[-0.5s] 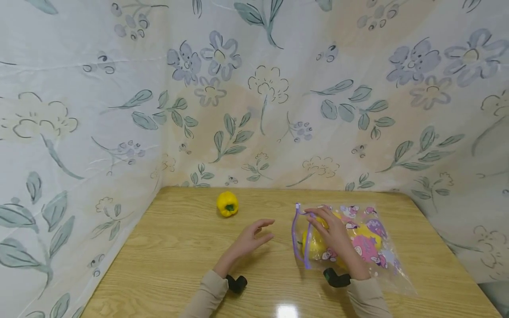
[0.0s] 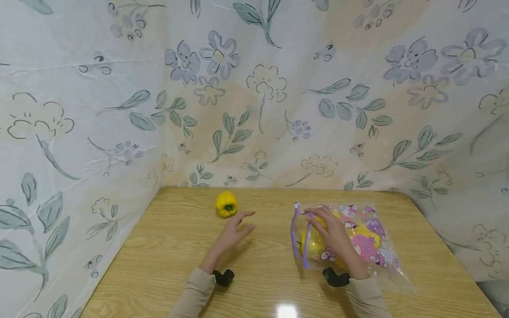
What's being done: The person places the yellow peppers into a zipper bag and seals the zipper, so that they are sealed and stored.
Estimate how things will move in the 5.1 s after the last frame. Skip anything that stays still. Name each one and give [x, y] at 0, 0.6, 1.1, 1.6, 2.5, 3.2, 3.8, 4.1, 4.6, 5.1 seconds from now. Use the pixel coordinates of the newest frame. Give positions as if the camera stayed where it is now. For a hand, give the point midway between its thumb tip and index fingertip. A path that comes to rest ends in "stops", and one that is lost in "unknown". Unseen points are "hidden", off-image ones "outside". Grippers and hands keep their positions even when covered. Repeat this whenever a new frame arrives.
yellow bell pepper: [227, 204] [227, 204] [227, 203] [228, 203] [227, 203] [232, 208] [242, 211] [249, 212] [263, 216] [277, 222]
left hand: [256, 220] [238, 211] [228, 204] [227, 204] [230, 202] [235, 208] [246, 211] [253, 214] [266, 218] [281, 224]

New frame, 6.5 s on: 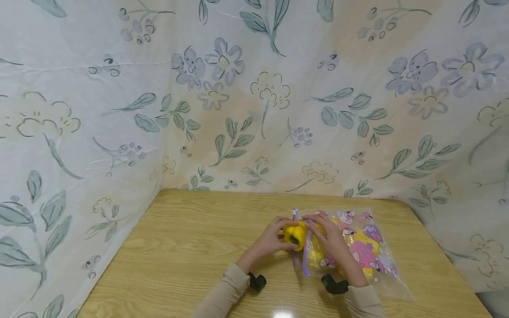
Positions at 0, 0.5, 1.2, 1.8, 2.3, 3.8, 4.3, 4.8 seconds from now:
yellow bell pepper: [296, 235] [296, 234] [297, 239] [300, 240] [303, 240] [309, 234] stops
left hand: [301, 237] [301, 235] [292, 233] [291, 236] [292, 238] [301, 234] [298, 231] [293, 223]
right hand: [307, 222] [305, 222] [305, 223] [304, 223] [304, 222] [303, 225] [299, 228] [297, 239]

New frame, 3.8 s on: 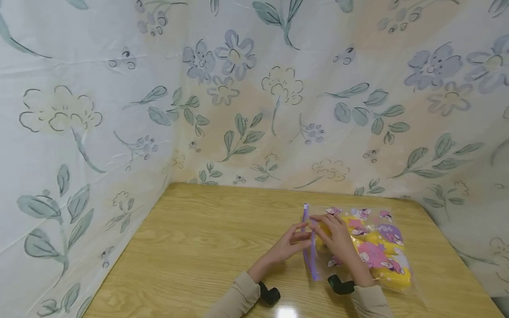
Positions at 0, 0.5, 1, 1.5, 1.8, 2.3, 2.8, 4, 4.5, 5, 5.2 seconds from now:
left hand: [311, 233] [308, 230] [303, 221] [304, 214] [306, 213] [309, 215] [310, 215] [307, 215] [307, 215] [309, 210] [308, 208]
right hand: [313, 224] [309, 227] [307, 238] [307, 261] [309, 276] [313, 286] [317, 290] [311, 285] [304, 255] [305, 225] [307, 218]

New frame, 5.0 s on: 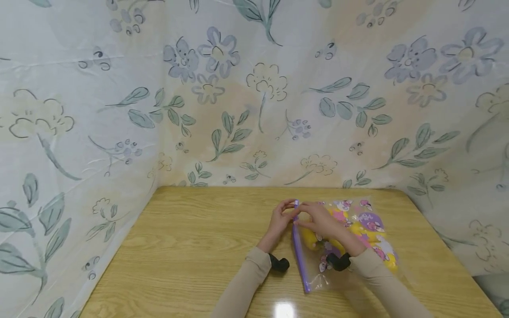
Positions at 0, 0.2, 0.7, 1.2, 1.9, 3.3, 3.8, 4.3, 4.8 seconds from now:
left hand: [299, 205] [298, 203] [297, 203] [299, 205] [299, 213] [301, 218] [303, 221] [306, 225] [306, 228]
right hand: [296, 220] [297, 213] [299, 205] [299, 203] [302, 200] [303, 201] [305, 198] stops

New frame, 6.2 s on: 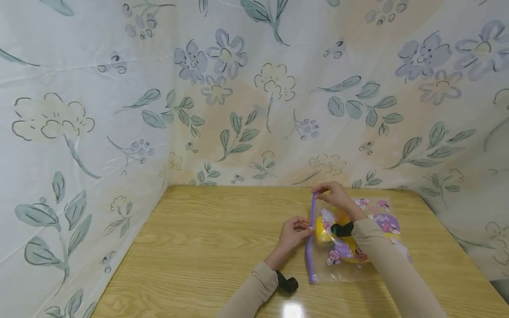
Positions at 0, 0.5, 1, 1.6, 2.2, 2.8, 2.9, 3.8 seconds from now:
left hand: [314, 228] [314, 230] [316, 237] [318, 248] [316, 258] [318, 271] [317, 272] [314, 266]

